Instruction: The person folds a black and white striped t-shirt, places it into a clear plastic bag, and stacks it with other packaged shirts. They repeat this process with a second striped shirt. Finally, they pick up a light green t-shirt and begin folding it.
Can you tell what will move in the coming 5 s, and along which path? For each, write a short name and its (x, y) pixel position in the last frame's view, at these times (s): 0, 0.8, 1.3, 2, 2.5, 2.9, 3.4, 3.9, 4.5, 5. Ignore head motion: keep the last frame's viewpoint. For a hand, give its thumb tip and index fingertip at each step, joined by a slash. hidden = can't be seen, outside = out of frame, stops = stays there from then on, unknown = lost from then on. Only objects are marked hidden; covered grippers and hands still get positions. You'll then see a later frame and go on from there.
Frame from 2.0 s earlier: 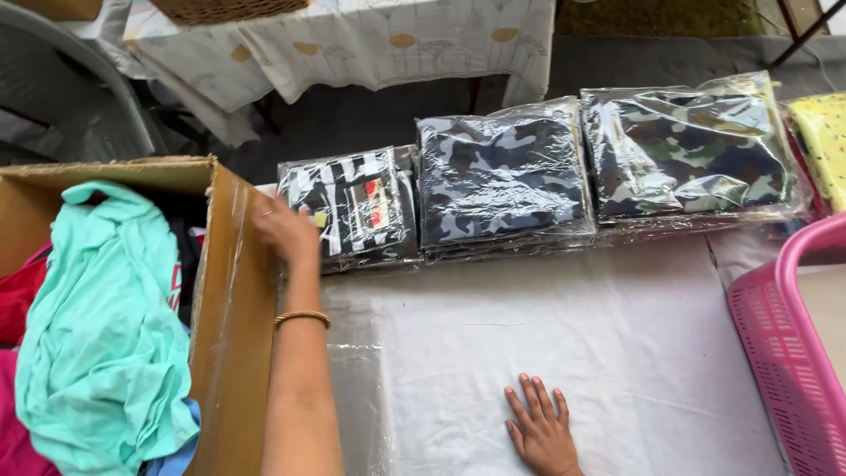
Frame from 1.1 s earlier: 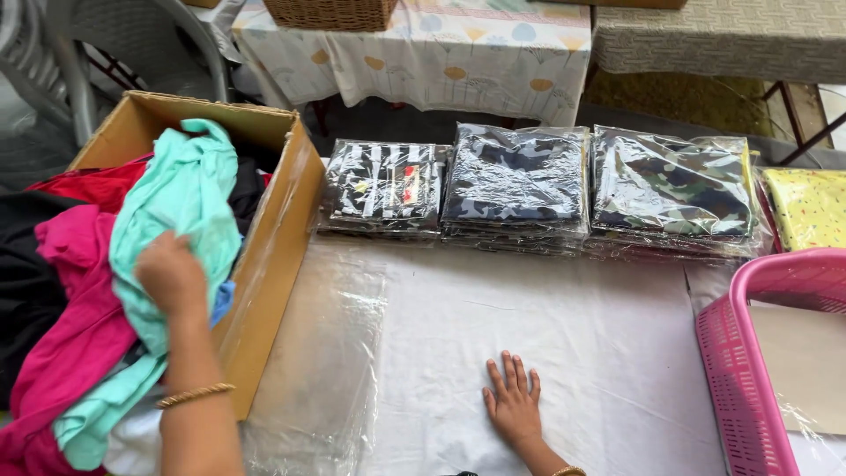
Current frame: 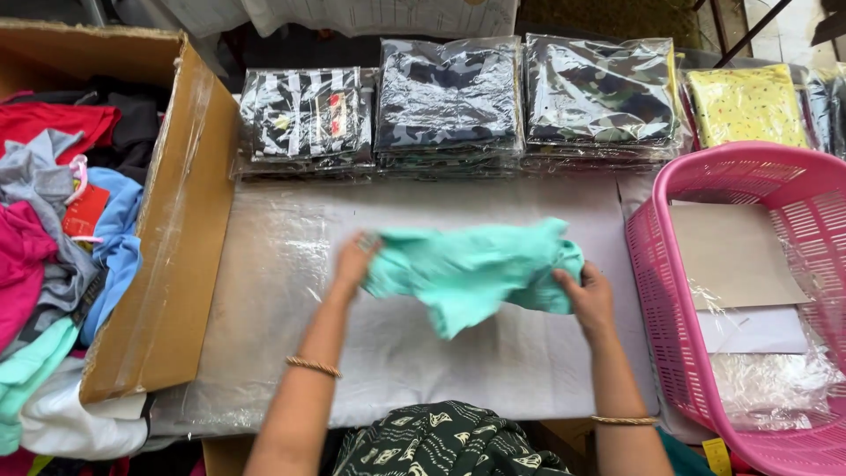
light green t-shirt: (469, 268) (425, 251) (426, 254) (438, 273) (448, 184) (432, 214) (437, 281) stops
left hand: (380, 241)/(371, 232) (333, 303)/(332, 294) (358, 266)/(341, 248) (381, 314)/(377, 301) (241, 97)/(236, 92) (263, 277)/(259, 232) (323, 396)/(344, 371) (320, 333)/(333, 296) (318, 348)/(305, 325) (311, 348)/(300, 348)
right hand: (557, 270)/(562, 271) (492, 322)/(488, 309) (560, 313)/(561, 310) (572, 305)/(569, 298) (648, 161)/(646, 142) (644, 278)/(633, 261) (580, 365)/(569, 353) (580, 311)/(578, 305) (580, 327)/(581, 318) (578, 322)/(582, 324)

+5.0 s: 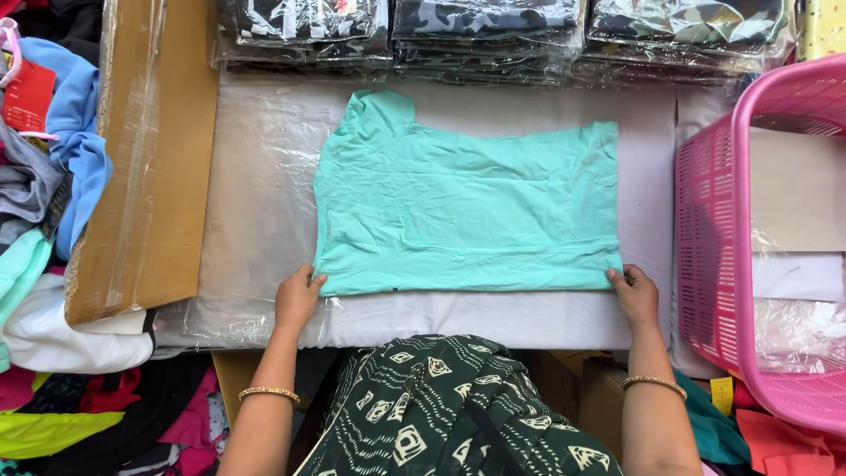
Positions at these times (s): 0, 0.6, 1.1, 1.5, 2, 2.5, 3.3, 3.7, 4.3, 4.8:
light green t-shirt: (465, 209) (467, 211) (459, 208) (457, 201) (471, 204) (475, 214) (471, 215) (466, 175) (461, 171) (468, 162)
left hand: (324, 274)/(312, 272) (436, 270)/(438, 238) (370, 205)/(354, 173) (399, 182)/(387, 147) (367, 109)/(353, 91) (344, 181)/(344, 167) (338, 147)/(339, 136) (395, 133)/(394, 94) (360, 136)/(341, 110) (319, 138)/(317, 133)
right hand: (609, 269)/(612, 271) (463, 279)/(470, 244) (562, 221)/(585, 192) (505, 196)/(511, 165) (591, 128)/(596, 97) (624, 191)/(622, 182) (610, 169)/(619, 160) (556, 135)/(561, 108) (549, 149)/(564, 123) (537, 164)/(553, 135)

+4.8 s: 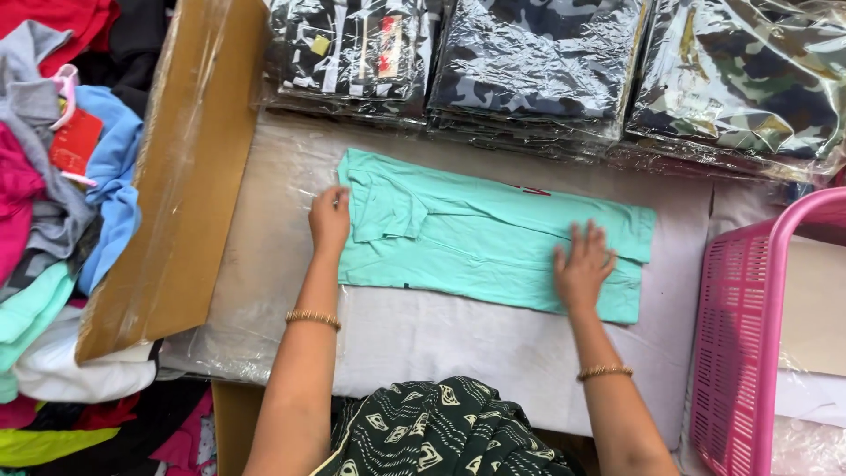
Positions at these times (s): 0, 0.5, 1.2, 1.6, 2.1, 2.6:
light green t-shirt: (489, 238) (477, 250) (485, 252) (482, 252) (482, 245) (494, 246)
left hand: (346, 196)/(345, 190) (341, 255)/(334, 236) (370, 215)/(366, 193) (364, 193)/(363, 193) (352, 204)/(349, 187) (417, 241)/(413, 207)
right hand: (557, 248)/(576, 223) (374, 267)/(367, 253) (412, 197)/(416, 196) (401, 220)/(405, 213) (380, 261)/(378, 252) (596, 261)/(624, 243)

